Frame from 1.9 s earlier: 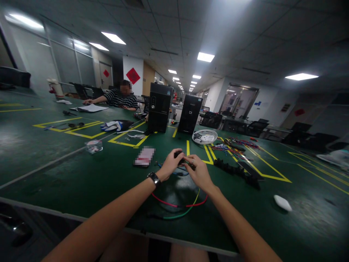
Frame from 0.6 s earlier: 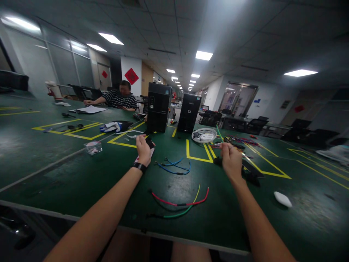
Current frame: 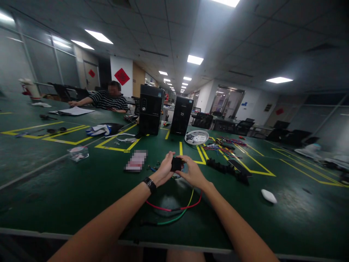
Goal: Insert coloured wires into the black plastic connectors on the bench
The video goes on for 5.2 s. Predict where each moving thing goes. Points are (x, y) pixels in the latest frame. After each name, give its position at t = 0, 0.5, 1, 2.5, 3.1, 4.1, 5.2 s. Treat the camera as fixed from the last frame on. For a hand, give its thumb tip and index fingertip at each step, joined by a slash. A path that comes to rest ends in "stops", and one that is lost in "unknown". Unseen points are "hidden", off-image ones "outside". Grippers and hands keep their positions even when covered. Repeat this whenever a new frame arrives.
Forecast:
red wire: (176, 210) (176, 210) (176, 210) (202, 183) (202, 183) (208, 148) (193, 175)
black plastic connector: (177, 164) (195, 158) stops
black plastic connector: (212, 163) (202, 166) (191, 156) (170, 159) (170, 157) hidden (204, 160)
left hand: (171, 151)/(175, 152) (182, 164)/(184, 159) (178, 155)/(179, 153) (170, 152)/(172, 151) (176, 157)/(175, 153) unknown
right hand: (178, 172)/(178, 156) (201, 163)/(204, 153) (188, 161)/(190, 148) (179, 164)/(175, 158) (178, 166)/(172, 160) (203, 150)/(199, 151) (204, 165)/(208, 156)

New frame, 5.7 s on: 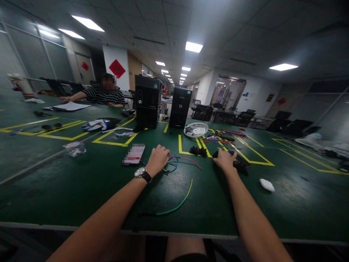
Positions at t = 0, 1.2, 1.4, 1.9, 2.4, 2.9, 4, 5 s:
long green and yellow wire: (176, 209) (179, 157) (180, 158) (203, 167) (202, 165) (182, 153) (163, 171) (183, 178)
black plastic connector: (216, 154) (167, 153) (171, 158) (171, 160) (171, 161) (175, 149) (151, 145) (213, 153)
left hand: (171, 155)/(172, 156) (166, 146)/(171, 146) (171, 148)/(175, 149) (170, 149)/(175, 152) (176, 153)/(173, 148) (174, 147)/(172, 140) (144, 139)/(155, 140) (179, 162)/(177, 155)
right hand: (216, 158)/(217, 149) (175, 160)/(174, 159) (179, 158)/(177, 156) (177, 160)/(175, 159) (178, 161)/(174, 157) (184, 153)/(183, 160) (168, 165)/(169, 168) (211, 156)/(215, 149)

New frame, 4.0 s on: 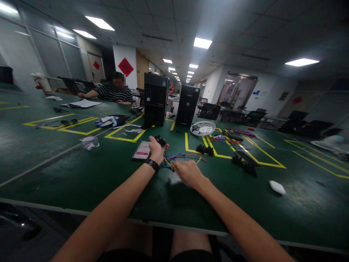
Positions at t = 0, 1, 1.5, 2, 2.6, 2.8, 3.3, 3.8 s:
red wire: (185, 156) (185, 156) (194, 158) (220, 184) (222, 196) stops
long green and yellow wire: (171, 167) (190, 175) (192, 177) (218, 213) (234, 229) (234, 229) hidden hidden
short yellow-green wire: hidden hidden hidden (182, 173) (187, 187) stops
long blue wire: (179, 168) (179, 168) (155, 161) (163, 184) (179, 190) stops
black plastic connector: (160, 141) (220, 152) stops
black plastic connector: hidden hidden (235, 159) (234, 158) (230, 159) (231, 161) (194, 144) (182, 151)
left hand: (154, 136)/(164, 137) (186, 159)/(185, 153) (187, 167)/(186, 158) (208, 199)/(206, 181) (195, 160)/(193, 156) (190, 159)/(189, 155) (182, 152)/(184, 148) (184, 159)/(186, 154)
right hand: (177, 162)/(177, 164) (218, 155)/(224, 148) (232, 158)/(238, 155) (232, 158)/(235, 157) (228, 157)/(231, 156) (230, 160)/(234, 161) (193, 145)/(197, 142) (194, 155)/(190, 148)

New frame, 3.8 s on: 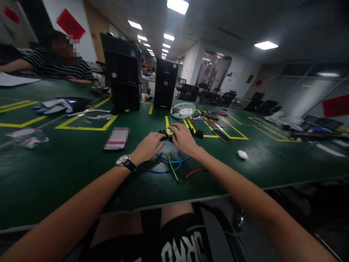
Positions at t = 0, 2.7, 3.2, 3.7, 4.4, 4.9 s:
long green and yellow wire: hidden hidden hidden hidden (176, 144) (183, 126)
black plastic connector: (163, 135) (168, 135) (162, 130) (149, 128) stops
left hand: (165, 143)/(167, 138) (171, 139)/(169, 130) (167, 138)/(164, 125) (156, 134)/(152, 121) (155, 128)/(152, 120) (157, 128)/(153, 120)

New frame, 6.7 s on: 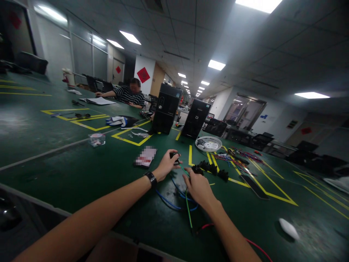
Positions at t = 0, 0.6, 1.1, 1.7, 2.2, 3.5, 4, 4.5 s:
red wire: (248, 241) (248, 241) (248, 241) (248, 241) (248, 241) (221, 210) (206, 212) (206, 203)
long green and yellow wire: (187, 169) (179, 172) (185, 169) (181, 172) (209, 168) (244, 197) stops
black plastic connector: (174, 158) (173, 154) (175, 154) (172, 155) hidden (186, 158) stops
black plastic connector: (197, 170) (197, 170) (197, 170) (197, 170) (197, 170) (197, 171) (180, 156) (182, 157)
left hand: (179, 154)/(177, 152) (178, 151)/(176, 149) (180, 151)/(179, 151) (175, 149)/(175, 145) unknown
right hand: (185, 175)/(185, 171) (182, 176)/(177, 172) (187, 174)/(181, 172) (185, 174)/(184, 181) (210, 163)/(207, 167) (222, 213)/(220, 218) (194, 162)/(193, 163) (199, 164)/(198, 167)

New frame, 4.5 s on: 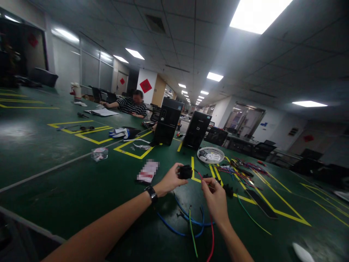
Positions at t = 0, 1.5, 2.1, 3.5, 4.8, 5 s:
red wire: (212, 229) (222, 216) (197, 199) (248, 228) stops
short yellow-green wire: (192, 231) (192, 231) (192, 231) (191, 196) (191, 214) (191, 214)
black plastic connector: (185, 172) (184, 176) (185, 178) (197, 174) stops
left hand: (189, 182)/(185, 167) (188, 178)/(188, 171) (187, 172)/(188, 175) (188, 195)/(189, 188) (189, 204)/(193, 206) (189, 193)/(191, 191)
right hand: (203, 181)/(201, 184) (190, 193)/(189, 195) (189, 194)/(185, 198) (198, 177)/(200, 166) (211, 185)/(212, 178) (211, 183)/(213, 174)

